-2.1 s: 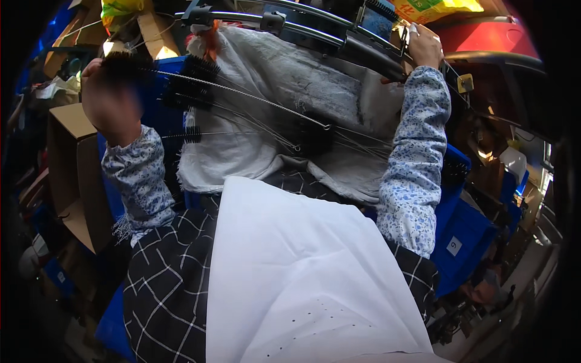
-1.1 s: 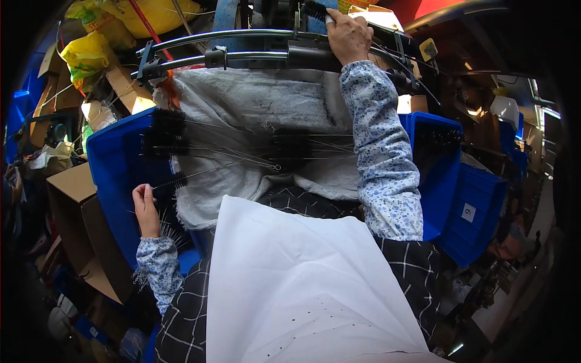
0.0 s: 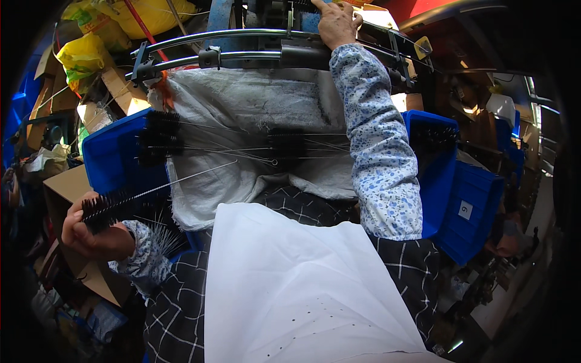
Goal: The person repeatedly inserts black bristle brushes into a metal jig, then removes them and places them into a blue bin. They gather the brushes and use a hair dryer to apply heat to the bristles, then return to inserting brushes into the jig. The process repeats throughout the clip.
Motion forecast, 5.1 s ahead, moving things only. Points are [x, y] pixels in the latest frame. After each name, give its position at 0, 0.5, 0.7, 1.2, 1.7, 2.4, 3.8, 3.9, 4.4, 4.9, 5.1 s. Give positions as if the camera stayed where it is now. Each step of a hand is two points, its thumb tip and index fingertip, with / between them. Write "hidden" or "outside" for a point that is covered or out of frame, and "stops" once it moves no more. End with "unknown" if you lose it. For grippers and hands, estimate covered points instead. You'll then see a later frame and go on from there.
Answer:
black bristle wire brush: [306, 4] [312, 3] [295, 2] [266, 0] [317, 6] hidden hidden hidden hidden hidden hidden
black bristle wire brush: [109, 208] [81, 218] [78, 217] [82, 208] [83, 170] [234, 113] [316, 3] [313, 3] [288, 2] outside [306, 2]
black bristle wire brush: hidden hidden hidden hidden hidden hidden [83, 191] [74, 198] [76, 192] [80, 184] [81, 185]
sliding jig carriage with black grip: [307, 54] [305, 55] [289, 54] [252, 55] [322, 55] [314, 56] [314, 56] [310, 56] [284, 53] [257, 55] [298, 54]
left hand: [75, 222]/[75, 210] [58, 213]/[54, 218] [57, 217]/[52, 217] [64, 200]/[55, 200] [68, 176]/[59, 173] [191, 116]/[198, 108] [65, 206]/[61, 197] [60, 209]/[52, 203] [61, 209]/[54, 195] [60, 202]/[55, 187] [65, 198]/[61, 185]
right hand: [325, 13]/[317, 3] [332, 25]/[342, 11] [319, 20]/[328, 6] [286, 13]/[294, 2] [344, 17]/[348, 12] [268, 112]/[264, 101] [329, 17]/[333, 1] [335, 23]/[343, 7] [314, 20]/[323, 7] [292, 16]/[298, 4] [328, 23]/[335, 10]

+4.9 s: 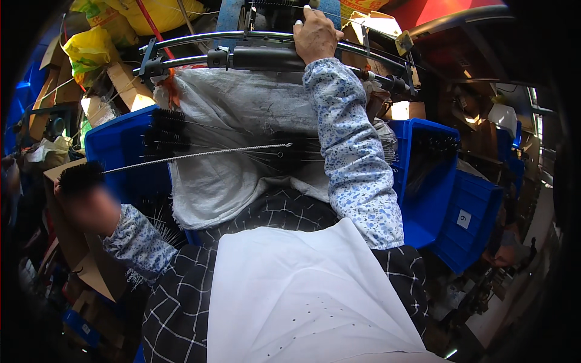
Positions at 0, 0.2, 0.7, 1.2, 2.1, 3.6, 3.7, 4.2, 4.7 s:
black bristle wire brush: [281, 4] [315, 8] [340, 23] hidden hidden hidden hidden hidden hidden
black bristle wire brush: [83, 177] [85, 178] [137, 127] [291, 30] [317, 11] [280, 2] [294, 3] [325, 10] hidden
black bristle wire brush: hidden hidden hidden hidden [121, 174] [86, 195] [87, 192] [118, 142] [241, 110]
sliding jig carriage with black grip: [265, 59] [306, 59] [319, 61] [319, 61] [319, 61] [260, 58] [279, 59] [325, 59] [318, 61]
left hand: [62, 194]/[58, 179] [68, 190]/[63, 177] [106, 131]/[109, 118] [145, 126]/[147, 118] [87, 182]/[93, 174] [62, 191]/[61, 192] [64, 189]/[60, 191] [85, 149]/[83, 141] [202, 104]/[209, 101]
right hand: [301, 21]/[308, 9] [336, 29]/[344, 16] [380, 48]/[379, 43] [309, 52]/[308, 40] [331, 22]/[329, 11] [297, 23]/[306, 9] [310, 25]/[318, 11] [365, 22]/[366, 19] [269, 118]/[263, 110]

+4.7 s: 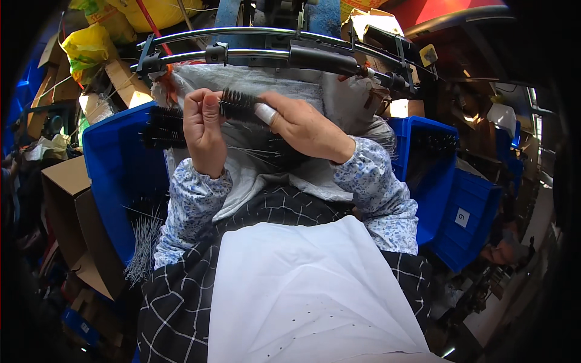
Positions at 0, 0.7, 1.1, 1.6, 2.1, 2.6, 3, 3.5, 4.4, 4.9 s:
black bristle wire brush: [240, 105] [320, 11] [316, 3] [317, 6] outside [295, 1] [331, 8] hidden hidden hidden
black bristle wire brush: [166, 141] [169, 141] [133, 143] [79, 165] [67, 193] [76, 179] [96, 144] [250, 95] [321, 5] [325, 6]
black bristle wire brush: hidden hidden hidden hidden hidden hidden hidden [165, 120] [166, 128] [82, 144]
sliding jig carriage with black grip: [320, 58] [320, 58] [320, 58] [309, 56] [282, 53] [283, 55] [333, 58] [325, 60] [325, 60] [316, 59]
left hand: [201, 99]/[208, 96] [149, 138]/[152, 139] [101, 147]/[105, 139] [52, 175]/[43, 168] [46, 206]/[38, 199] [53, 191]/[46, 182] [66, 150]/[63, 140] [207, 89]/[211, 83] [144, 128]/[147, 125] [65, 149]/[60, 145]
right hand: [269, 114]/[262, 106] [332, 20]/[331, 12] [340, 16]/[329, 5] [339, 28]/[349, 15] [314, 21]/[322, 9] [315, 23]/[324, 9] [362, 19]/[366, 17] [292, 113]/[284, 94] [339, 18]/[332, 6] [343, 30]/[353, 17]

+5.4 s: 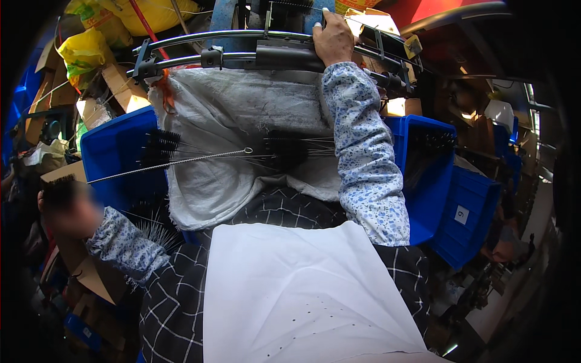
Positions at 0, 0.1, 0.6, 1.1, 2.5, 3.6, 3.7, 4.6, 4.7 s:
black bristle wire brush: [295, 3] [290, 2] [282, 0] [324, 10] hidden hidden hidden hidden hidden
black bristle wire brush: [62, 190] [62, 189] [75, 163] [110, 118] [315, 13] [313, 11] [312, 10] [298, 2] [294, 2]
black bristle wire brush: [164, 140] [164, 140] [164, 140] [164, 140] [166, 135] [123, 147] [122, 146] [61, 188] [61, 189]
sliding jig carriage with black grip: [287, 56] [282, 55] [270, 57] [322, 60] [312, 58] [312, 58] [312, 58] [291, 55] [287, 55]
left hand: [49, 204]/[44, 190] [50, 202]/[45, 189] [58, 178]/[54, 163] [77, 131]/[78, 119] [146, 135]/[148, 133] [92, 147]/[95, 139] [90, 149]/[93, 141] [42, 198]/[40, 194] [39, 204]/[40, 194]
right hand: [317, 23]/[326, 9] [312, 22]/[321, 8] [305, 22]/[313, 8] [357, 19]/[360, 15] [325, 20]/[326, 11] [323, 19]/[322, 6] [324, 18]/[321, 6] [320, 24]/[329, 11] [316, 24]/[326, 10]

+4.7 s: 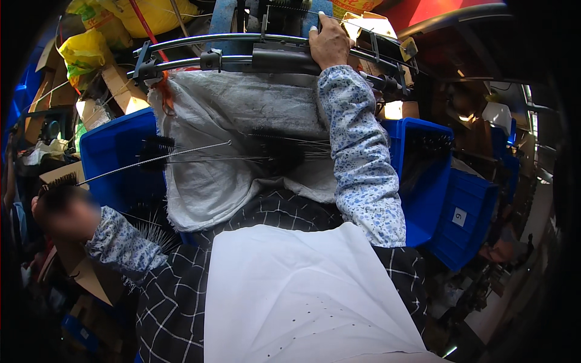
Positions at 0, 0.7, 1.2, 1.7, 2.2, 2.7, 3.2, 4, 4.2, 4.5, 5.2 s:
black bristle wire brush: [290, 6] [305, 12] [330, 27] hidden hidden hidden hidden hidden hidden hidden hidden
black bristle wire brush: [61, 189] [65, 180] [134, 111] [303, 24] [312, 17] [315, 13] [296, 9] [292, 10] [314, 13] [328, 21] hidden
black bristle wire brush: [153, 162] [153, 162] [153, 162] [153, 162] [154, 166] [104, 170] [72, 184] [79, 173] [82, 166] [124, 127] [313, 18]
sliding jig carriage with black grip: [283, 59] [300, 62] [314, 65] [314, 65] [314, 65] [312, 64] [288, 62] [285, 62] [311, 64] stops
left hand: [39, 203]/[40, 194] [51, 185]/[45, 182] [101, 111]/[106, 102] [130, 140]/[137, 132] [139, 170]/[142, 171] [81, 179]/[82, 172] [62, 189]/[47, 192] [69, 179]/[56, 175] [64, 176]/[60, 166] [94, 133]/[96, 119] [130, 147]/[128, 150]
right hand: [312, 28]/[322, 14] [327, 31]/[335, 19] [371, 47]/[368, 41] [311, 44]/[312, 34] [327, 26]/[325, 17] [339, 34]/[351, 22] [319, 29]/[327, 15] [316, 30]/[325, 16] [346, 24]/[351, 18] [367, 39]/[365, 36] [326, 27]/[327, 18]

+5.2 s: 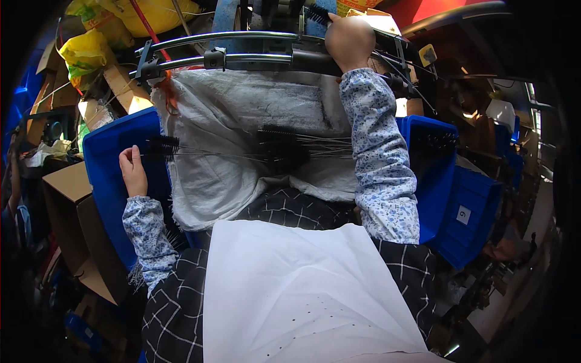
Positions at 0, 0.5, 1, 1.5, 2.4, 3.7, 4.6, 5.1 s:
black bristle wire brush: [319, 15] [315, 7] [319, 8] [291, 4] [323, 11] hidden hidden hidden
black bristle wire brush: [158, 154] [144, 156] [80, 186] [78, 193] [85, 172] [319, 15] [316, 9] [295, 7]
black bristle wire brush: [164, 143] [164, 143] [164, 143] [164, 143] [164, 143] [167, 143] [85, 181] [81, 185]
sliding jig carriage with black grip: [319, 61] [319, 61] [313, 60] [286, 57] [320, 61] [317, 60] [313, 61] [291, 58]
left hand: [135, 146]/[133, 149] [119, 155]/[125, 154] [65, 186]/[57, 193] [63, 190]/[55, 200] [76, 172]/[66, 173] [147, 131]/[152, 137] [60, 189]/[61, 181] [64, 188]/[57, 187]
right hand: [332, 24]/[333, 15] [337, 18]/[331, 8] [341, 30]/[350, 16] [317, 23]/[325, 10] [353, 21]/[356, 14] [330, 23]/[332, 15] [342, 29]/[350, 14] [322, 26]/[332, 12]

